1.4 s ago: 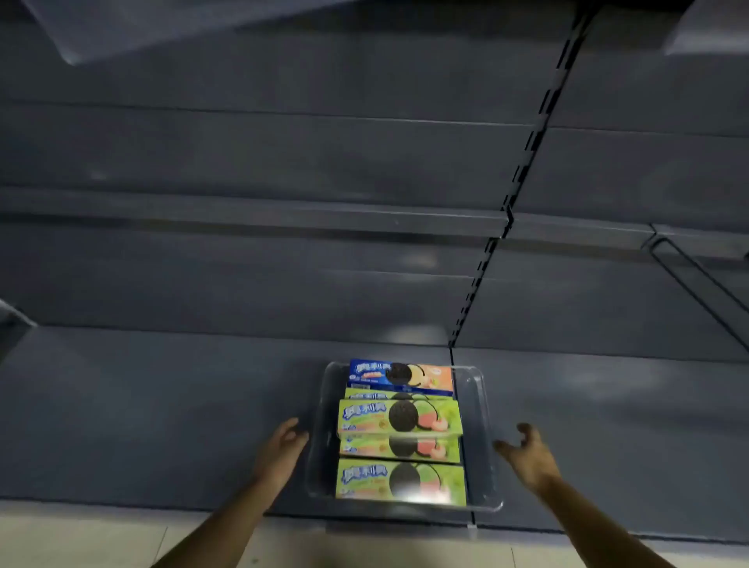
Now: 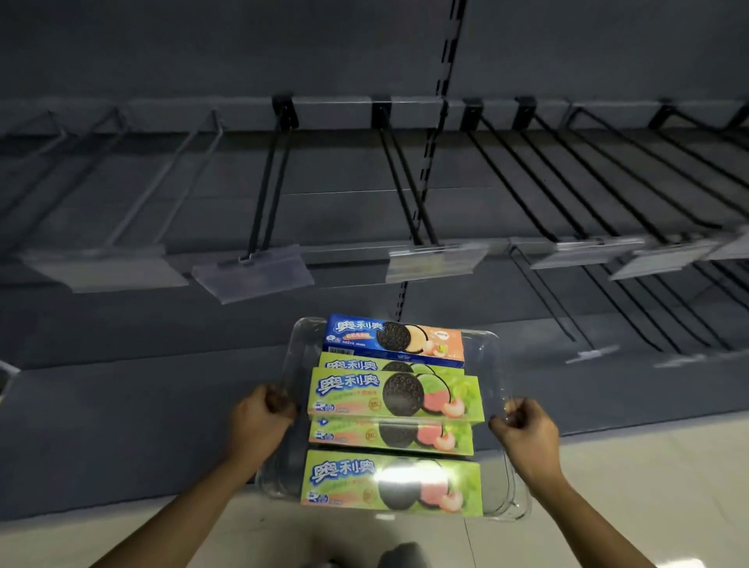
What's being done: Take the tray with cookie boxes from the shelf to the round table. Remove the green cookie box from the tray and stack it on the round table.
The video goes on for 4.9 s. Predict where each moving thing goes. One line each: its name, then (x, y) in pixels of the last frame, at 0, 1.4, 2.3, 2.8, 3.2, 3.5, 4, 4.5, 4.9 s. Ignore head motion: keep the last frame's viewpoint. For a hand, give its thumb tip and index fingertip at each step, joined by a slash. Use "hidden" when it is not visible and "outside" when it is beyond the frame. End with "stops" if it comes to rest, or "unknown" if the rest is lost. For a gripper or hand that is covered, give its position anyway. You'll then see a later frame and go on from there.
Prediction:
green Oreo box: (392, 484) outside outside outside outside outside hidden hidden hidden
left hand: (292, 407)/(283, 406) outside unknown

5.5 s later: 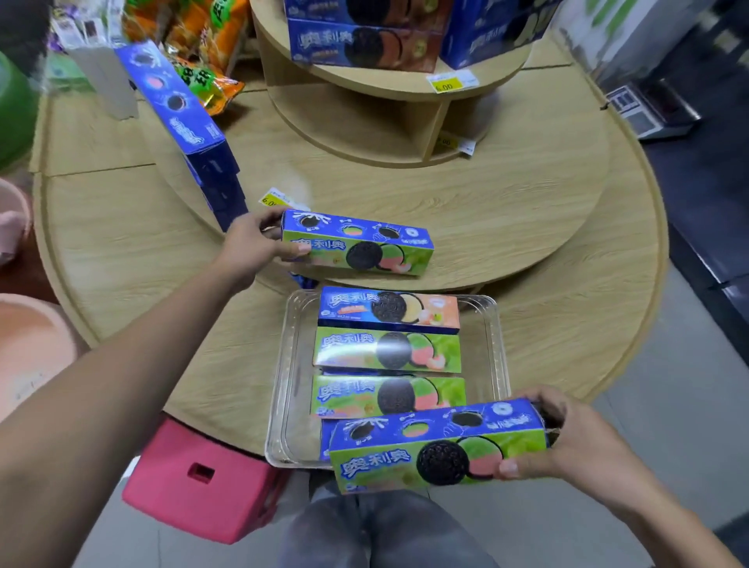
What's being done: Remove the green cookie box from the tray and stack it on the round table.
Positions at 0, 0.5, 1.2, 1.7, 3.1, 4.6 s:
green Oreo box: (438, 447) (404, 207) (368, 211) (369, 214) (360, 222) (360, 222)
green Oreo box: (389, 395) (389, 395) (389, 395) (389, 395) (387, 405) (346, 303)
green Oreo box: (387, 350) (387, 350) (387, 350) (387, 350) (390, 349) (472, 258)
left hand: (307, 254)/(301, 218) (315, 256)/(314, 220) (314, 248)/(311, 213) (310, 247)/(310, 217) (351, 420)/(317, 383) (279, 324)/(268, 266)
right hand: (507, 498)/(505, 416) (449, 253)/(484, 203) (410, 252)/(434, 209) (415, 260)/(430, 218) (420, 346)/(435, 339) (539, 294)/(562, 243)

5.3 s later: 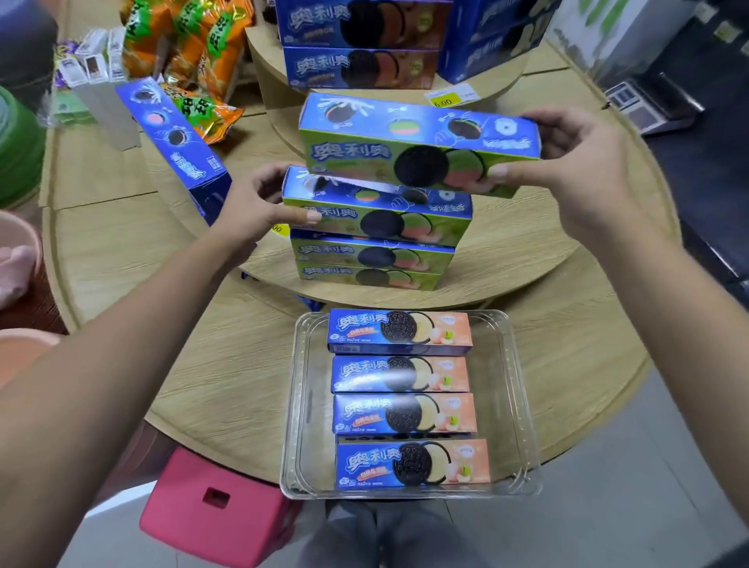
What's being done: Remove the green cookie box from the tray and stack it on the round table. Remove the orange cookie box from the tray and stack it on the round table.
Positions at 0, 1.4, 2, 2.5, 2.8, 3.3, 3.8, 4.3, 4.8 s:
clear plastic tray: (410, 404) (410, 404) (410, 404) (410, 404) (410, 404) (410, 404) (418, 409) (529, 404) (587, 360)
green Oreo box: (377, 207) (378, 230) stops
green Oreo box: (419, 144) (388, 179) (388, 178) (387, 179) (386, 191) stops
orange and blue Oreo box: (399, 330) (399, 330) (399, 330) (399, 330) (399, 330) (399, 330) (403, 337) (493, 336) (544, 303)
orange and blue Oreo box: (400, 374) (400, 374) (400, 374) (400, 374) (400, 374) (400, 374) (406, 382) (509, 381) (565, 343)
orange and blue Oreo box: (404, 413) (404, 413) (404, 413) (404, 413) (404, 413) (404, 413) (414, 422) (530, 418) (592, 374)
orange and blue Oreo box: (412, 463) (412, 463) (412, 463) (412, 463) (412, 463) (412, 463) (426, 471) (555, 465) (618, 412)
left hand: (315, 224)/(313, 182) (317, 224)/(310, 184) (307, 208)/(302, 172) (310, 212)/(300, 177) (302, 247)/(277, 206) (307, 385)/(288, 371) (313, 406)/(299, 401) (423, 428)/(406, 425) (495, 392)/(480, 394)
right hand: (487, 181)/(515, 123) (444, 238)/(455, 192) (445, 236)/(453, 192) (442, 235)/(453, 191) (458, 276)/(483, 219) (490, 383)/(522, 363) (506, 397)/(523, 393) (606, 368)/(613, 360) (644, 326)/(654, 320)

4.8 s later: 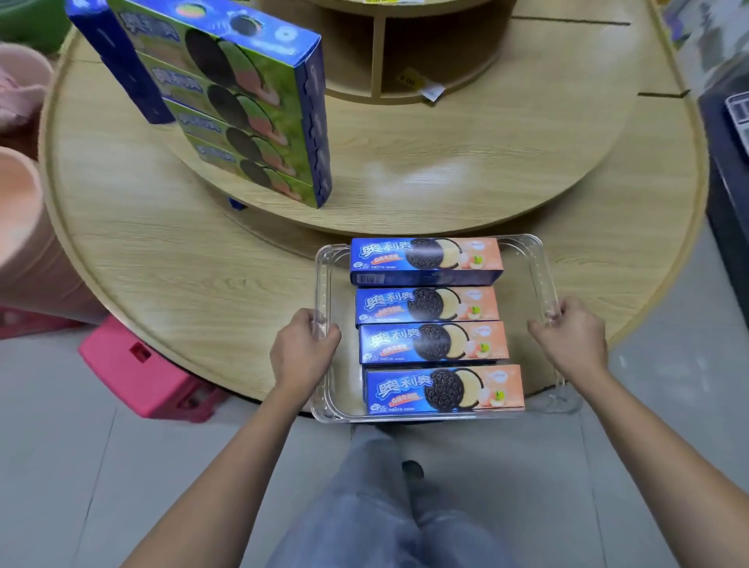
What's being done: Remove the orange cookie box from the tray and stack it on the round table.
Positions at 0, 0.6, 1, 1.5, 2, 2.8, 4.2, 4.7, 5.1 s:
clear plastic tray: (439, 328) (455, 322) stops
orange and blue Oreo box: (426, 259) (437, 258) (439, 257) (440, 255) (446, 255) (470, 253) (456, 140) stops
orange and blue Oreo box: (427, 305) (443, 300) (444, 299) (443, 302) (444, 301) (449, 305) (439, 197) stops
left hand: (333, 324)/(322, 323) (353, 320)/(337, 320) (367, 313)/(331, 299) (430, 290)/(380, 288) (423, 294)/(385, 290) (418, 316)/(385, 291) (391, 206)/(368, 167) (383, 205)/(365, 167) (376, 204)/(359, 169)
right hand: (536, 324)/(550, 322) (546, 316)/(563, 315) (545, 297)/(570, 268) (487, 250)/(490, 251) (473, 253)/(481, 259) (515, 274)/(524, 232) (500, 189)/(508, 137) (493, 199)/(503, 149) (489, 196)/(499, 137)

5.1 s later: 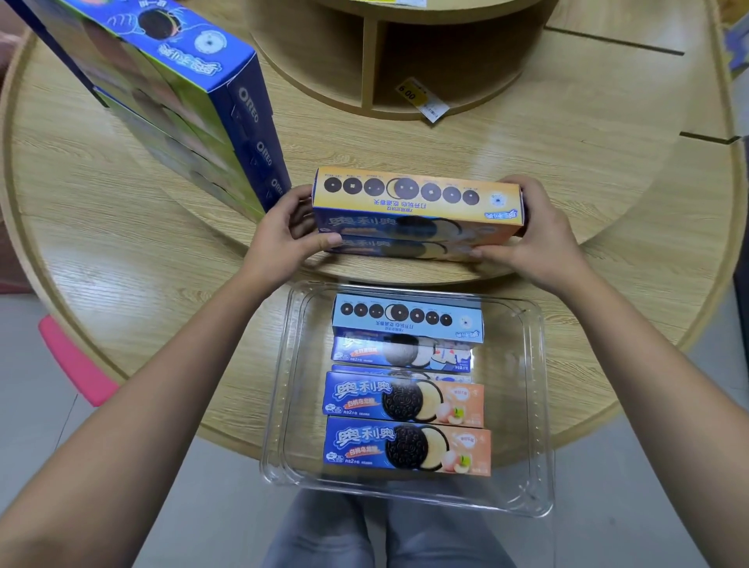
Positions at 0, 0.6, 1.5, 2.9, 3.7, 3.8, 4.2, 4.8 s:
orange and blue Oreo box: (417, 206) (415, 224) stops
orange and blue Oreo box: (404, 399) (404, 399) (404, 397) (442, 233) (445, 113) (440, 117) (442, 131) (443, 128)
orange and blue Oreo box: (407, 447) (407, 447) (402, 444) (432, 299) (431, 185) (429, 188) (426, 199) (426, 197)
left hand: (339, 244)/(326, 199) (342, 362)/(312, 313) (343, 439)/(343, 405) (356, 296)/(308, 229) (360, 177)/(298, 100) (357, 181)/(296, 106) (357, 191)/(302, 111) (356, 191)/(300, 118)
right hand: (472, 254)/(496, 186) (480, 395)/(506, 337) (451, 466)/(461, 410) (512, 315)/(598, 246) (505, 193)/(596, 112) (501, 197)/(589, 118) (496, 211)/(587, 139) (495, 212)/(585, 140)

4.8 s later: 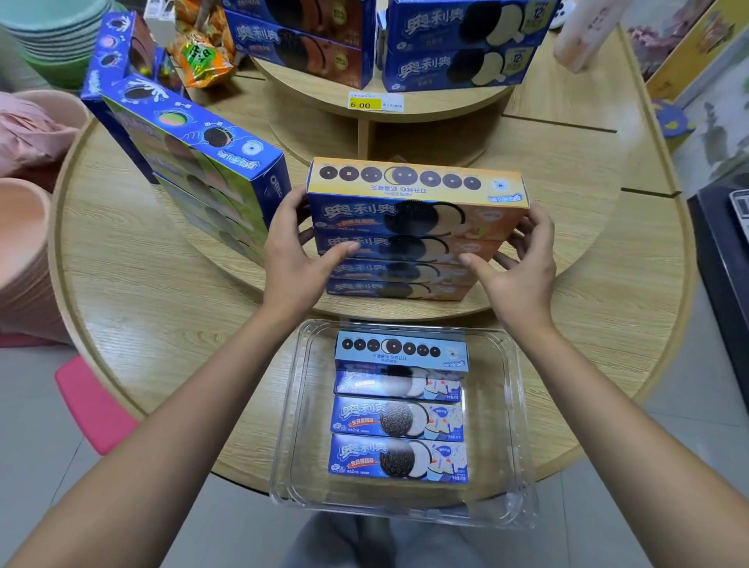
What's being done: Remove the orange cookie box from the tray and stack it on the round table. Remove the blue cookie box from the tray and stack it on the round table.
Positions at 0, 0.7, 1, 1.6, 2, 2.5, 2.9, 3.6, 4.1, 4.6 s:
clear plastic tray: (404, 422) (404, 422) (404, 419) (450, 426) (564, 436) (627, 384) (621, 349) (616, 337) stops
blue Oreo box: (398, 458) (398, 458) (395, 459) (442, 470) (581, 488) (651, 423) (651, 382) (648, 363) (656, 360) (638, 364)
blue Oreo box: (397, 418) (397, 418) (395, 419) (440, 426) (565, 444) (630, 387) (624, 353) (620, 340) (629, 337) (610, 341)
left hand: (354, 244)/(312, 193) (303, 387)/(283, 364) (306, 404)/(296, 383) (342, 406)/(334, 388) (450, 431)/(433, 411) (522, 398)/(505, 389) (537, 380)/(516, 374) (554, 382)/(527, 381) (597, 369)/(564, 344) (623, 387)/(580, 365)
right hand: (461, 257)/(519, 205) (505, 389)/(530, 369) (500, 409)/(512, 398) (556, 419)/(567, 410) (660, 412)/(665, 398) (694, 344)/(699, 332) (673, 305)/(673, 293) (660, 282)/(657, 270) (667, 289)/(659, 265) (648, 352)/(631, 324)

